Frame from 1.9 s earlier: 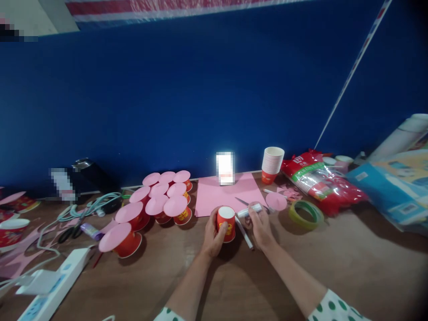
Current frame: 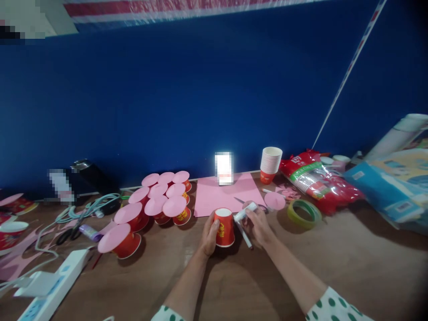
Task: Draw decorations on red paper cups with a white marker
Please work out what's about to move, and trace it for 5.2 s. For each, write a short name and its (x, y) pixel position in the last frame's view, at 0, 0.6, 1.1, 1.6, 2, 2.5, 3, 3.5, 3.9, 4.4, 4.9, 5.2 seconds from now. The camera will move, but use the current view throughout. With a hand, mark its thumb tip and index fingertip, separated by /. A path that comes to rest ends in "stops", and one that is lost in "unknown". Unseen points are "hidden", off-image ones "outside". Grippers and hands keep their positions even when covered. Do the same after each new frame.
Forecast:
white glue stick: (245, 212) (266, 228) (268, 227) (274, 229) stops
pink paper circle: (275, 201) (275, 201) (275, 201) (275, 201) (275, 201) (275, 201) (275, 201) (275, 201) (275, 201) (271, 199) (272, 197) (272, 191)
left hand: (218, 219)/(222, 211) (225, 222)/(220, 209) (225, 222)/(221, 209) (225, 223)/(221, 209) (226, 223)/(222, 209) (227, 223)/(222, 209) (227, 223)/(223, 210) (225, 221)/(219, 208) (230, 226)/(221, 208) (230, 225)/(221, 209) (228, 224)/(218, 206) (214, 216)/(207, 204)
right hand: (244, 209)/(244, 209) (270, 231)/(263, 223) (272, 229)/(269, 224) (245, 227)/(239, 214) (240, 226)/(233, 214) (242, 226)/(233, 213) (241, 227)/(233, 213) (246, 220)/(242, 217) (256, 223)/(251, 220) (273, 202)/(274, 191) (276, 198)/(275, 191) (269, 195)/(268, 187)

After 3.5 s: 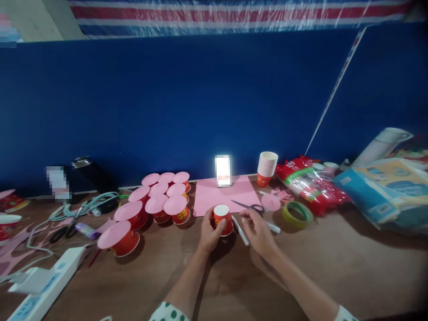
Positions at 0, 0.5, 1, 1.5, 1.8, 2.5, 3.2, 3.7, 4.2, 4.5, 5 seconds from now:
pink paper circle: (271, 202) (271, 202) (267, 201) (268, 198) (269, 192) (229, 210) (224, 211) (224, 213) stops
left hand: (224, 219)/(218, 208) (229, 224)/(220, 208) (229, 223)/(220, 208) (227, 222)/(217, 205) (215, 214)/(208, 203) (222, 208)/(220, 204) (221, 203)/(214, 200) (220, 204)/(214, 202) (222, 205)/(215, 203) stops
right hand: (245, 218)/(240, 216) (253, 222)/(248, 219) (269, 203)/(270, 194) (272, 200)/(271, 193) (266, 196)/(265, 188) (236, 199)/(235, 203) (228, 202)/(230, 200) (229, 205)/(231, 203) stops

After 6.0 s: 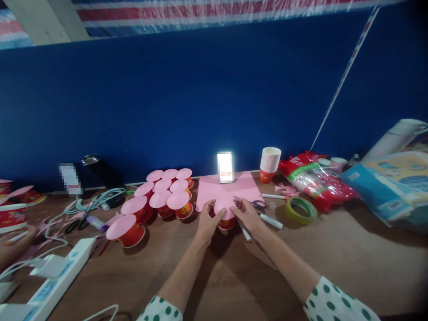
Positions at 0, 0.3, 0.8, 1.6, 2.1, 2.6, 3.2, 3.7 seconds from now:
right hand: (230, 207)/(233, 200) (231, 206)/(233, 200) (231, 206)/(234, 200) (230, 203)/(232, 197) (231, 207)/(232, 200) (230, 209)/(232, 200) (230, 227)/(228, 203) (226, 225)/(226, 203)

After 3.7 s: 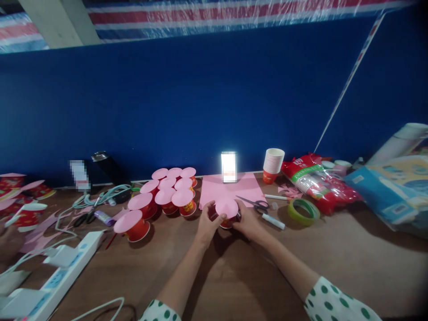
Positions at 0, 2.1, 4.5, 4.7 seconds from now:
red paper cup: (227, 222) (164, 228) stops
pink paper circle: (227, 208) (158, 218) stops
left hand: (225, 214)/(216, 202) (177, 238)/(172, 229) unknown
right hand: (229, 223)/(229, 202) (193, 258)/(188, 248) (241, 209)/(236, 207) (241, 208)/(236, 207)

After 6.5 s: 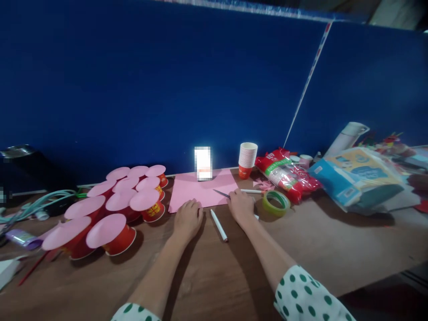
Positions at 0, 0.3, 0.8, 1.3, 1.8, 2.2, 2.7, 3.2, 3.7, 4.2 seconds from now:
right hand: (229, 199)/(231, 196) (228, 199)/(231, 197) (228, 199)/(231, 197) (228, 200)/(231, 197) (228, 200)/(231, 197) (228, 200)/(231, 198) (228, 200)/(230, 198) (228, 200)/(228, 195) (250, 153)/(251, 148) (253, 152)/(251, 153)

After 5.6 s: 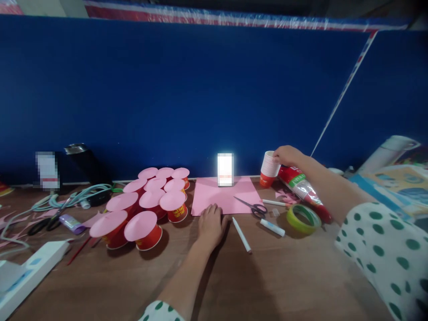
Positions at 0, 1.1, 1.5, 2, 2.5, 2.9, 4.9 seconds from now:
red paper cup: (272, 157) (279, 140) (240, 199) (237, 205) (236, 205) (235, 205) (230, 204)
right hand: (274, 159)/(276, 162) (275, 146)/(283, 143) (241, 207)/(245, 204) (239, 215)/(240, 199) (248, 214)/(249, 199) (250, 214)/(248, 201) unknown

